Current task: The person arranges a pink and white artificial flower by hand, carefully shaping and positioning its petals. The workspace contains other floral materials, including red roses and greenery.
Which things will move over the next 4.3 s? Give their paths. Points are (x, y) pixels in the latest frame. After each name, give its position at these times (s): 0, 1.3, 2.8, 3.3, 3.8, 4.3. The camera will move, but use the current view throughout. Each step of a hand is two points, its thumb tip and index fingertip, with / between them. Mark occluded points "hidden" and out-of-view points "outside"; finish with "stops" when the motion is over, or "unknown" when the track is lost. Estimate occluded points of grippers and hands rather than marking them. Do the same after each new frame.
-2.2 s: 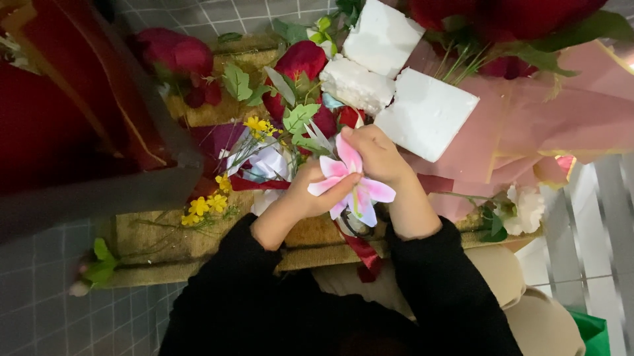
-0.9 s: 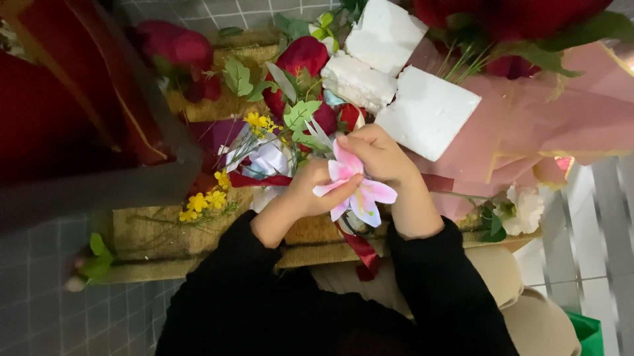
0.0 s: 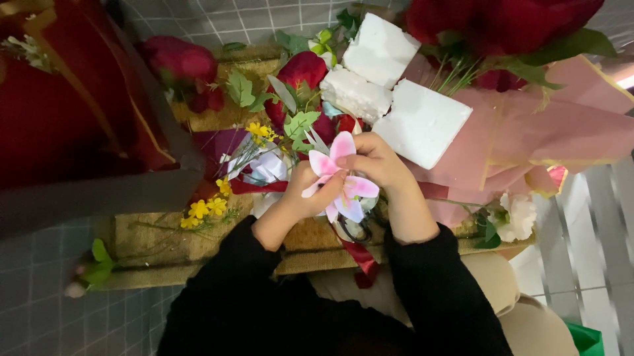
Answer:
pink and white artificial lily: (342, 178) (342, 181) (314, 163) (340, 173) (350, 179) (338, 175)
left hand: (342, 175)/(336, 189) (342, 178)/(331, 191) (326, 162)/(318, 157) (352, 165)/(337, 174) (355, 175)/(348, 173) (342, 169)/(334, 186)
right hand: (330, 162)/(348, 172) (332, 153)/(346, 171) (375, 178)/(344, 151) (343, 138)/(348, 144) (334, 140)/(335, 153) (374, 148)/(355, 160)

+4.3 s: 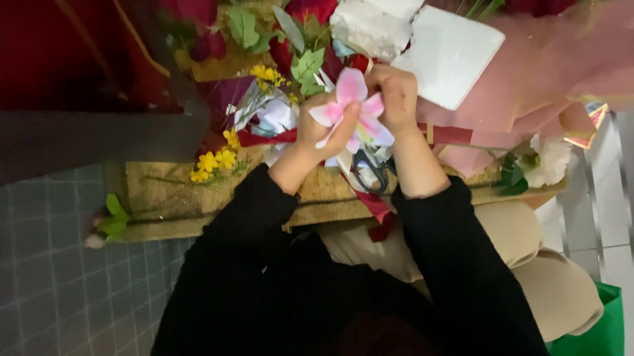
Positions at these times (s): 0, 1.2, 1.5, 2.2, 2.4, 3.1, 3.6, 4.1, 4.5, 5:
pink and white artificial lily: (351, 114) (366, 108) (368, 107) (359, 110) (362, 108) (353, 104) (359, 109) (363, 121) (352, 106) (366, 126)
left hand: (356, 105)/(347, 127) (358, 104)/(357, 111) (362, 106)/(353, 123) (362, 101)/(361, 109) (368, 103)/(363, 100) (368, 98)/(362, 112) (369, 105)/(360, 118) (375, 105)/(364, 123) (361, 109)/(360, 114) (366, 124)/(368, 114)
right hand: (392, 77)/(369, 99) (372, 74)/(375, 85) (388, 68)/(388, 83) (374, 63)/(363, 81) (376, 57)/(360, 81) (353, 88)/(363, 76) (368, 78)/(367, 92) (368, 71)/(369, 95) (359, 97)/(357, 88) (385, 57)/(378, 101)

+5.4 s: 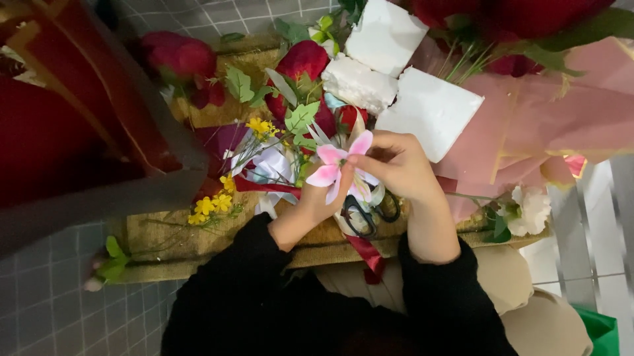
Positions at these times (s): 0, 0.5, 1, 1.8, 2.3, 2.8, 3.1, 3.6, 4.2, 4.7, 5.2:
pink and white artificial lily: (344, 166) (357, 177) (347, 167) (353, 172) (334, 168) (341, 144) (370, 130) (430, 120) (408, 127) (384, 91) (373, 82)
left hand: (356, 165)/(353, 174) (370, 179)/(357, 187) (358, 167)/(356, 164) (354, 167)/(355, 166) (322, 160)/(331, 168) (317, 128)/(357, 139) (344, 105)/(385, 89) (438, 119)/(440, 114) (401, 89)/(413, 105) (359, 89)/(375, 65) (376, 108)/(380, 120)
right hand: (346, 162)/(350, 157) (369, 128)/(370, 153) (350, 155)/(358, 160) (355, 154)/(362, 158) (350, 169)/(344, 147) (374, 145)/(368, 143) (404, 140)/(400, 135) (423, 130)/(420, 133) (397, 141)/(397, 161) (379, 131)/(367, 133) (377, 126)/(370, 115)

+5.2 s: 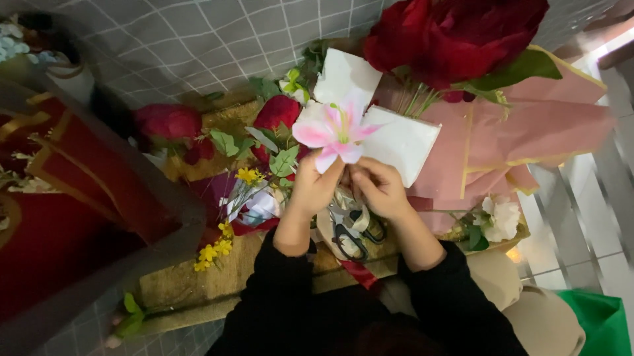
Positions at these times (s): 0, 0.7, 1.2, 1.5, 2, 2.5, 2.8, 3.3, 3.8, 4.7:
pink and white artificial lily: (339, 136) (363, 135) (351, 124) (342, 123) (364, 129) (340, 122) (348, 124) (373, 161) (373, 158) (366, 140)
left hand: (344, 159)/(350, 169) (355, 159)/(361, 168) (350, 150)/(352, 149) (342, 144)/(344, 146) (361, 149)/(362, 149) (341, 146)/(345, 148) (346, 148)/(350, 149) (360, 165)/(361, 161) (359, 165)/(359, 163) (352, 150)/(350, 147)
right hand: (349, 172)/(341, 164) (368, 167)/(374, 156) (369, 161)/(370, 159) (349, 171)/(352, 169) (382, 155)/(380, 156) (348, 173)/(345, 174) (366, 170)/(364, 166) (416, 153)/(388, 168) (388, 153)/(389, 153) (378, 160)/(373, 156)

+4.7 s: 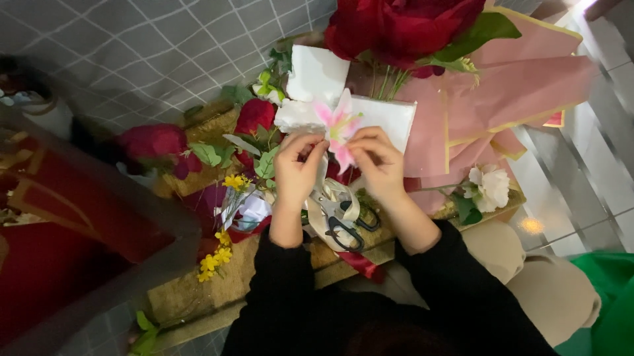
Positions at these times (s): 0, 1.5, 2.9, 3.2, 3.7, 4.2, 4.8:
pink and white artificial lily: (337, 130) (344, 141) (358, 155) (355, 149) (346, 131) (346, 135) (354, 146)
left hand: (326, 142)/(323, 139) (330, 157)/(334, 153) (345, 163)/(345, 161) (344, 160)/(342, 159) (331, 146)/(330, 150) (333, 146)/(331, 148) (339, 158)/(338, 159)
right hand: (352, 147)/(346, 144) (356, 152)/(357, 148) (385, 136)/(373, 139) (367, 143)/(367, 142) (349, 154)/(354, 155) (359, 148)/(359, 148) (371, 153)/(370, 149)

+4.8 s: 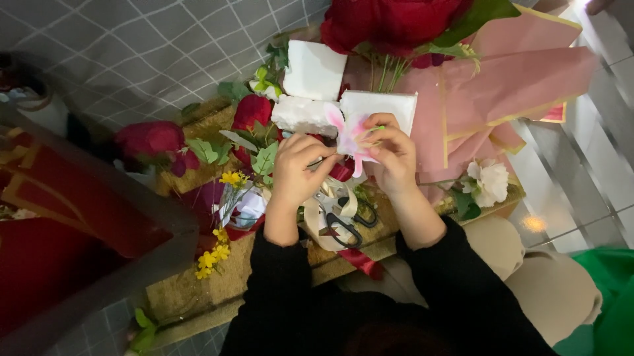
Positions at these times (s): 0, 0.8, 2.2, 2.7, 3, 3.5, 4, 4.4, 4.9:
pink and white artificial lily: (352, 139) (352, 134) (350, 134) (341, 125) (342, 126) (353, 139) (341, 129) (339, 137) (354, 144)
left hand: (336, 152)/(335, 154) (334, 146)/(335, 151) (333, 146)/(334, 145) (323, 141)/(323, 143) (327, 138)/(325, 144) (332, 148)/(330, 150) (326, 141)/(326, 152) (323, 138)/(325, 150) (331, 146)/(333, 147)
right hand: (369, 147)/(368, 142) (360, 141)/(361, 143) (366, 138)/(365, 136) (355, 147)/(358, 146) (336, 161)/(341, 159) (393, 137)/(375, 141) (362, 145)/(361, 143) (348, 156)/(349, 156) (379, 147)/(375, 142)

